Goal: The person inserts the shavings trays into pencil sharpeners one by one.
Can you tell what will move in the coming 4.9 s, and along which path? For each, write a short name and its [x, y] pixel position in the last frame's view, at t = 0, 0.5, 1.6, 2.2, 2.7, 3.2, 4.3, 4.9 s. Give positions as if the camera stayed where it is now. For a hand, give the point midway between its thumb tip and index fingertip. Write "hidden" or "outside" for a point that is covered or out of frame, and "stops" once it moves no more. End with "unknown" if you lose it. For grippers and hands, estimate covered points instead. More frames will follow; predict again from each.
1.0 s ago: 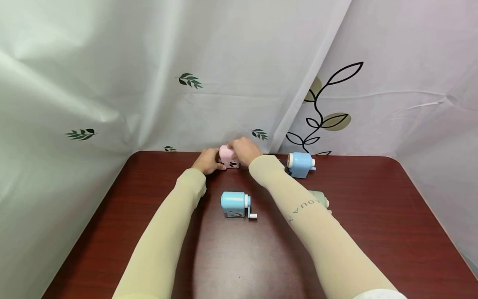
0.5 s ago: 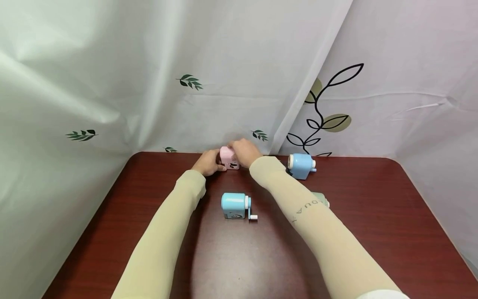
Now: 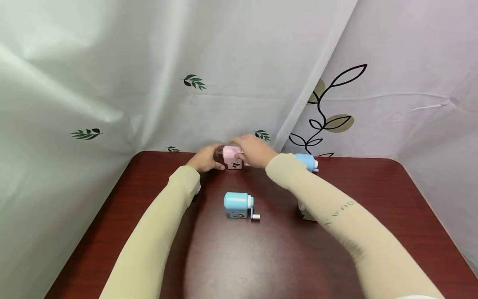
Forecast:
dark translucent shavings tray of the blue sharpener: hidden [284, 169] [284, 169] [286, 171] [286, 171] [287, 171] [291, 172] [294, 174]
left hand: [220, 155] [246, 141] [274, 167] [278, 171] [279, 171] [280, 171] [287, 171] [291, 166]
right hand: [229, 148] [265, 152] [298, 160] stops

